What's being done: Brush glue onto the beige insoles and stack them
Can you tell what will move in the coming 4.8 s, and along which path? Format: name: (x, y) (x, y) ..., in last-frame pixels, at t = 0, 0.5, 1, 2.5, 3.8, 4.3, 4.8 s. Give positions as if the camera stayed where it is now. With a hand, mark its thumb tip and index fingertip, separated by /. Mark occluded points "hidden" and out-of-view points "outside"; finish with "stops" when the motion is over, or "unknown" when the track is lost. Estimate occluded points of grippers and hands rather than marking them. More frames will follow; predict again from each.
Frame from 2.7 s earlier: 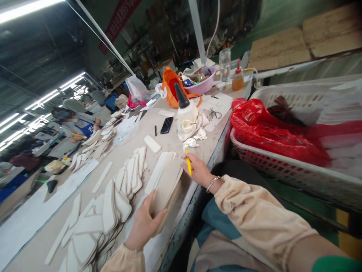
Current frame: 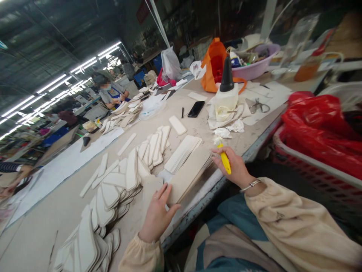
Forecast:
yellow glue brush: (224, 157) (225, 155) (222, 158) (216, 160) stops
beige insole: (189, 175) (174, 173) (148, 199) hidden hidden hidden hidden
beige insole: hidden hidden hidden (188, 176) (148, 200) (153, 184) (153, 184)
left hand: (179, 204)/(172, 185) (155, 189)/(156, 187) (137, 218)/(139, 224) (135, 218)/(137, 225) (138, 225)/(138, 230) (176, 207)/(175, 193) (157, 195)/(160, 192)
right hand: (214, 159)/(218, 154) (217, 157)/(220, 152) (212, 161)/(215, 155) (209, 166)/(208, 158) (208, 166)/(208, 158) (207, 167)/(207, 161) (210, 164)/(209, 158)

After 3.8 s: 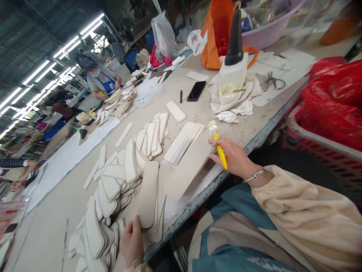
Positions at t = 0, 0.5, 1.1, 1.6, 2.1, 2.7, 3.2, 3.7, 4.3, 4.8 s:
beige insole: (148, 194) (148, 182) (148, 182) hidden hidden hidden hidden hidden hidden hidden
beige insole: (189, 168) (187, 166) (183, 171) (143, 192) (143, 192) (143, 192) hidden hidden hidden hidden
beige insole: hidden hidden hidden (188, 169) (189, 167) (170, 169) (149, 185) (152, 193) (152, 193) hidden
beige insole: hidden hidden hidden hidden hidden (187, 170) (187, 170) (187, 170) (168, 170) (155, 194)
left hand: (140, 217)/(141, 221) (177, 200)/(176, 186) (156, 189)/(159, 186) (140, 216)/(139, 217) (171, 201)/(172, 189) (150, 190)/(151, 188) (134, 206)/(139, 205) (161, 212)/(146, 197) (145, 196)/(147, 193) (139, 218)/(144, 221)

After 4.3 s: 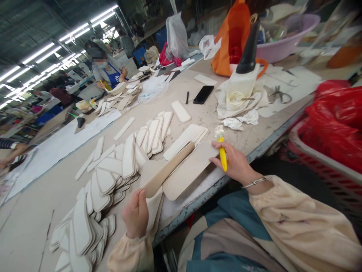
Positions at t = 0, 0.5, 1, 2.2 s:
beige insole: (169, 169) (152, 192) (151, 183) hidden
beige insole: (189, 170) (189, 170) (189, 168) (154, 187)
left hand: (143, 193)/(144, 190) (133, 215)/(138, 219) (174, 202)/(173, 186) (161, 200)/(143, 192)

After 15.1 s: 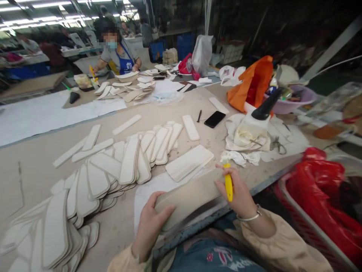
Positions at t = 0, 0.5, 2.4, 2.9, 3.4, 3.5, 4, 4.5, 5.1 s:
yellow glue brush: (228, 184) (223, 177) (256, 134) (263, 135) (259, 163) (258, 171) (199, 199) (205, 191) (239, 183)
left hand: (173, 204)/(167, 197) (166, 210)/(162, 193) unknown
right hand: (216, 183)/(222, 176) (214, 178)/(218, 172) (248, 133)/(248, 137) (252, 133)/(251, 140) unknown

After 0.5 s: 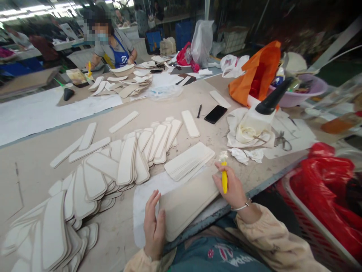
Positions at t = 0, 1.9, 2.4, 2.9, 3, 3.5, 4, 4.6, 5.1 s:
yellow glue brush: (224, 177) (260, 129) (268, 131) (263, 163) (262, 171) (199, 203) (205, 194) (242, 185) (198, 203)
bunch of beige insoles: (189, 202) (193, 195) stops
right hand: (215, 178)/(219, 171) (251, 129)/(250, 132) (256, 129)/(254, 136) unknown

